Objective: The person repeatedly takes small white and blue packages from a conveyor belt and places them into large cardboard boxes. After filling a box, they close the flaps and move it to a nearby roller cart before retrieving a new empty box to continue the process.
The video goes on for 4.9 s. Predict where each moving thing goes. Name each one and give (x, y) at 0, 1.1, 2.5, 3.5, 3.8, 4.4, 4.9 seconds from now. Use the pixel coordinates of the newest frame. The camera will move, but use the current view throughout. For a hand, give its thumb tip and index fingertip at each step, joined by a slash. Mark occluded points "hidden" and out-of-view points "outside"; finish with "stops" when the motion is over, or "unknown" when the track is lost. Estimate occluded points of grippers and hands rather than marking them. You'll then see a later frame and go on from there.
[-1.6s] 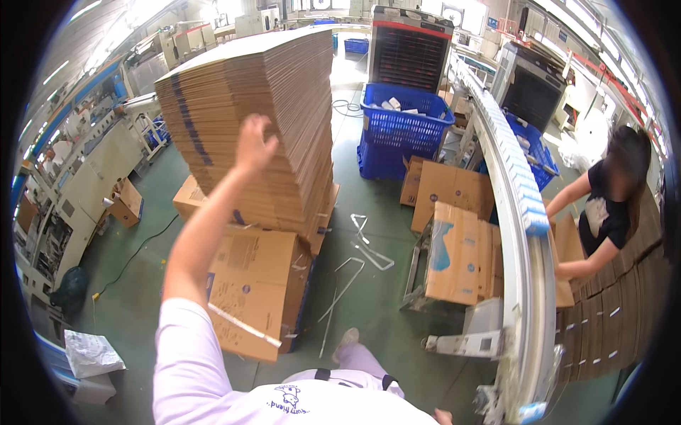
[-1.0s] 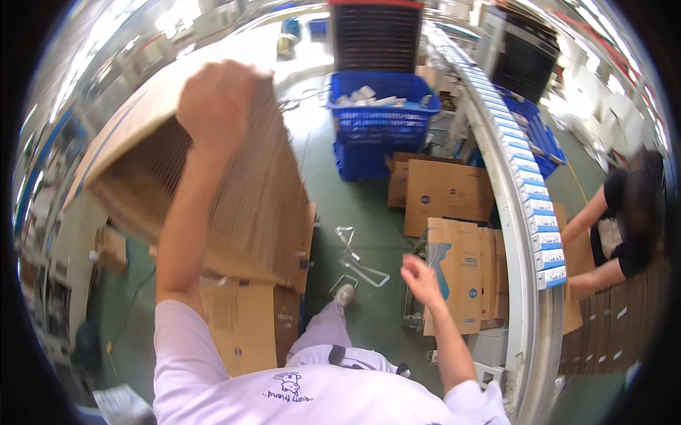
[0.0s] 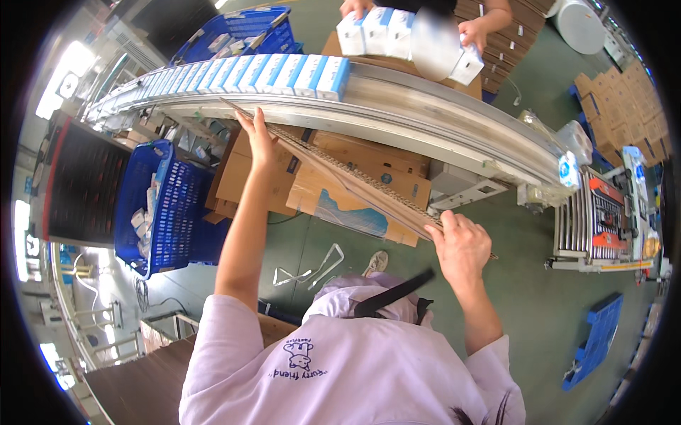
brown cardboard box: (346, 178) (329, 176) (335, 174) (327, 185) (333, 178) (331, 193) (325, 189)
left hand: (259, 107)/(244, 115) (327, 215)/(344, 179) (271, 152)/(291, 159) (281, 191)/(265, 176) (283, 194)/(280, 171) (271, 207)/(276, 186) (268, 214)/(269, 205)
right hand: (432, 228)/(450, 226) (336, 215)/(347, 208) (281, 196)/(294, 176) (414, 205)/(427, 202) (410, 198)/(421, 202) (394, 219)/(406, 223) (388, 205)/(404, 192)

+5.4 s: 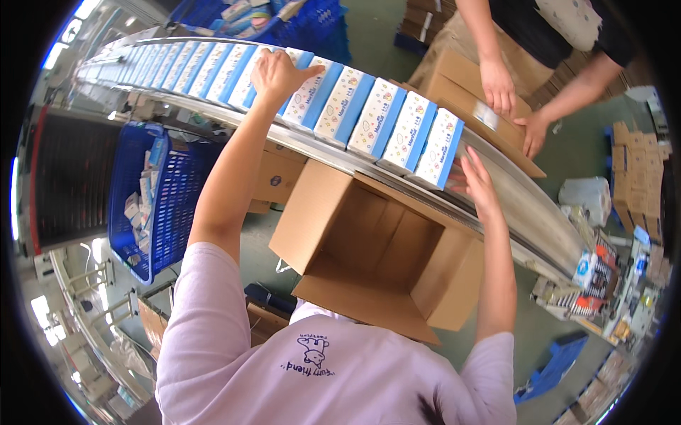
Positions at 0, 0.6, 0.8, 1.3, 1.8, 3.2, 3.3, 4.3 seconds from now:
row of white and blue tissue packs: (362, 115) (433, 144) (420, 216) (359, 274) (383, 275) (371, 275) stops
row of white and blue tissue packs: hidden hidden hidden (317, 106) (317, 106) (385, 257) (386, 258) (382, 245)
row of white and blue tissue packs: hidden hidden hidden hidden hidden (254, 76) (254, 76) (298, 92)
left hand: (322, 69)/(281, 68) (391, 119)/(364, 99) (372, 212)/(326, 134) (352, 244)/(337, 244) (363, 275)/(371, 250) (367, 253)/(343, 214) (365, 255)/(349, 213) (264, 78)/(229, 67)
right hand: (462, 159)/(466, 150) (490, 176)/(518, 168) (494, 275)/(554, 264) (384, 266)/(392, 274) (403, 299)/(409, 259) (396, 277)/(434, 261) (395, 282)/(432, 259) (458, 164)/(459, 157)

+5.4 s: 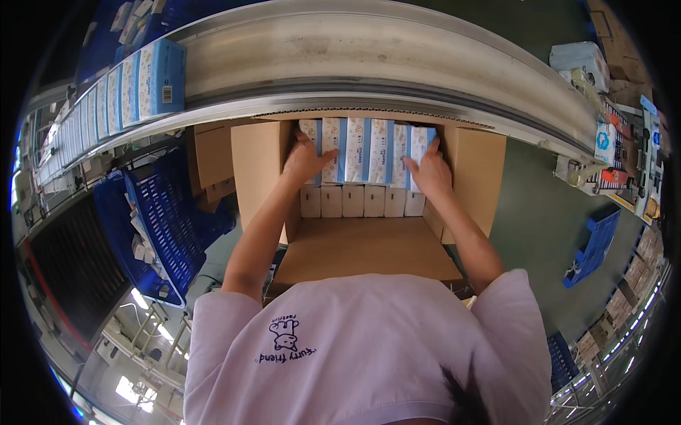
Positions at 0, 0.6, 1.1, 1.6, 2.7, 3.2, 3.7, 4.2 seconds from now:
row of white and blue tissue packs: (367, 151) (375, 149) (359, 139) stops
row of white and blue tissue packs: (128, 90) (128, 90) (128, 90) (256, 49) (366, 217) stops
row of white and blue tissue packs: hidden hidden hidden (114, 102) (114, 102) (114, 102) (284, 55) (372, 78)
left hand: (331, 161)/(305, 139) (350, 157)/(324, 138) (315, 160)/(308, 140) (194, 49)/(168, 69) (339, 190)/(316, 192) (164, 132)/(154, 131) (200, 58)/(177, 66) (280, 113)/(247, 78)
right hand: (407, 164)/(439, 138) (395, 166)/(419, 145) (392, 166)/(399, 154) (386, 37)/(394, 28) (400, 197)/(416, 195) (407, 177)/(400, 143) (409, 55)/(421, 35) (487, 119)/(552, 97)

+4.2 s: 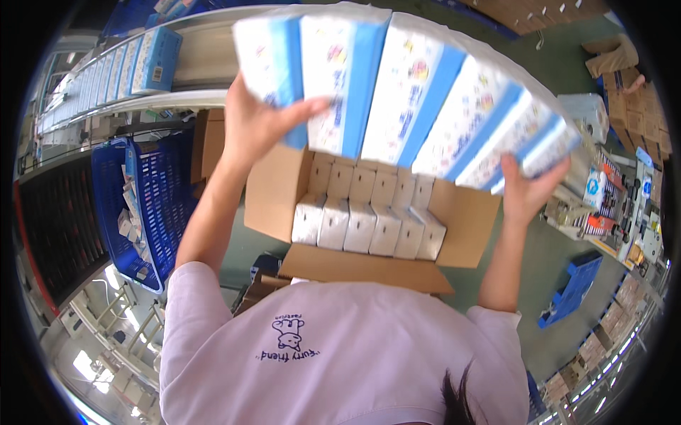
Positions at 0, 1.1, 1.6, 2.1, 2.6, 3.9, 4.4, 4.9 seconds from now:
brown cardboard box: (367, 218) (367, 218) (367, 218) (367, 218) (367, 218) (367, 218) (376, 204) (365, 198)
row of white and blue tissue packs: (404, 101) (373, 198) stops
row of white and blue tissue packs: (128, 69) (128, 69) (232, 55) (407, 66) (379, 186) (377, 153) (370, 153) (370, 153)
left hand: (328, 112)/(297, 74) (180, 89)/(174, 84) (180, 38)/(164, 53) (346, 49)/(307, 33) (340, 175)/(307, 163) (326, 158)/(311, 150) (295, 171)/(296, 149) (347, 178)/(350, 144)
right hand: (497, 153)/(553, 141) (455, 143)/(438, 125) (434, 75)/(432, 72) (479, 88)/(508, 78) (441, 188)/(475, 177) (402, 184)/(422, 159) (500, 221)/(490, 214) (388, 233)/(426, 202)

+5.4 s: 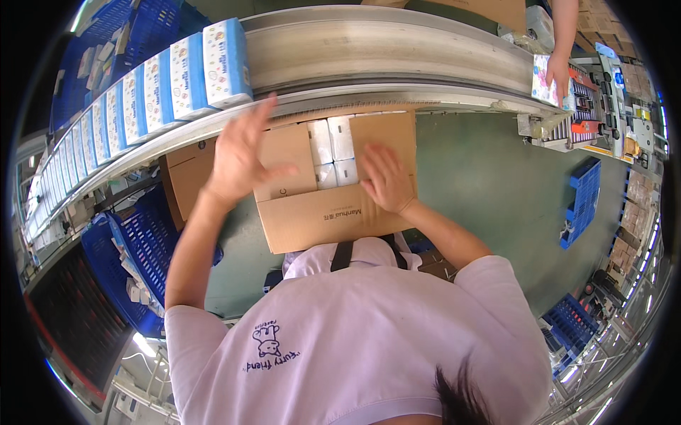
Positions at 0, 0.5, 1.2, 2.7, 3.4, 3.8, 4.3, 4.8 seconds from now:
brown cardboard box: (335, 178) (313, 187) (385, 210) (575, 113) (590, 104) (591, 103) (594, 99) hidden
left hand: (289, 161)/(282, 125) (270, 205)/(269, 187) (332, 193)/(337, 189) (562, 98)/(555, 105) (587, 100)/(577, 86) (586, 107)/(579, 100) (517, 213)/(512, 212) (502, 248)/(500, 248)
right hand: (358, 189)/(356, 166) (391, 155)/(398, 170) (463, 203)/(443, 202) (602, 109)/(595, 115) (594, 109)/(596, 102) (593, 110)/(597, 102) (558, 135)/(555, 129) (528, 133)/(524, 129)

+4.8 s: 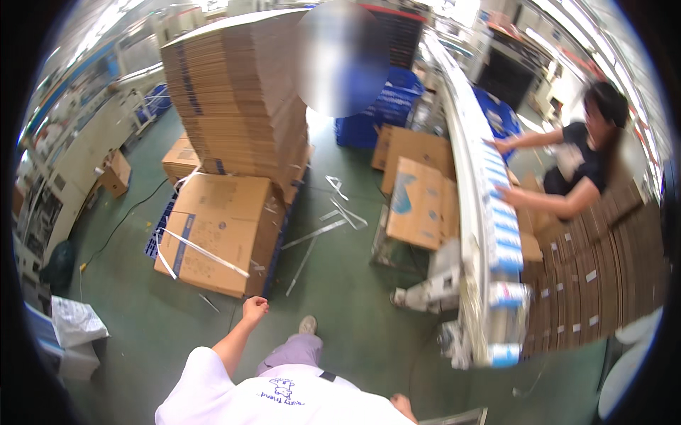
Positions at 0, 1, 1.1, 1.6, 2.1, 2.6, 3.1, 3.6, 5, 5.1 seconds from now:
brown cardboard box: (234, 23) (295, 13) (323, 12) (392, 86) (440, 135) (445, 126) (433, 116) (427, 136) stops
left hand: (265, 302)/(266, 301) (313, 33)/(317, 31) (349, 35)/(353, 34) (384, 46)/(384, 50) (450, 118)/(452, 110) (464, 111)/(459, 105) (429, 100)/(436, 92) (431, 123)/(454, 126) (424, 109)/(421, 125) (423, 115)/(417, 130)
right hand: (386, 396)/(388, 394) (389, 172)/(391, 170) (387, 112)/(398, 102) (427, 169)/(434, 168) (443, 163)/(453, 171) (437, 158)/(450, 166) (442, 156)/(443, 171) (429, 152)/(436, 173) (422, 121)/(441, 135) (421, 116)/(440, 128)

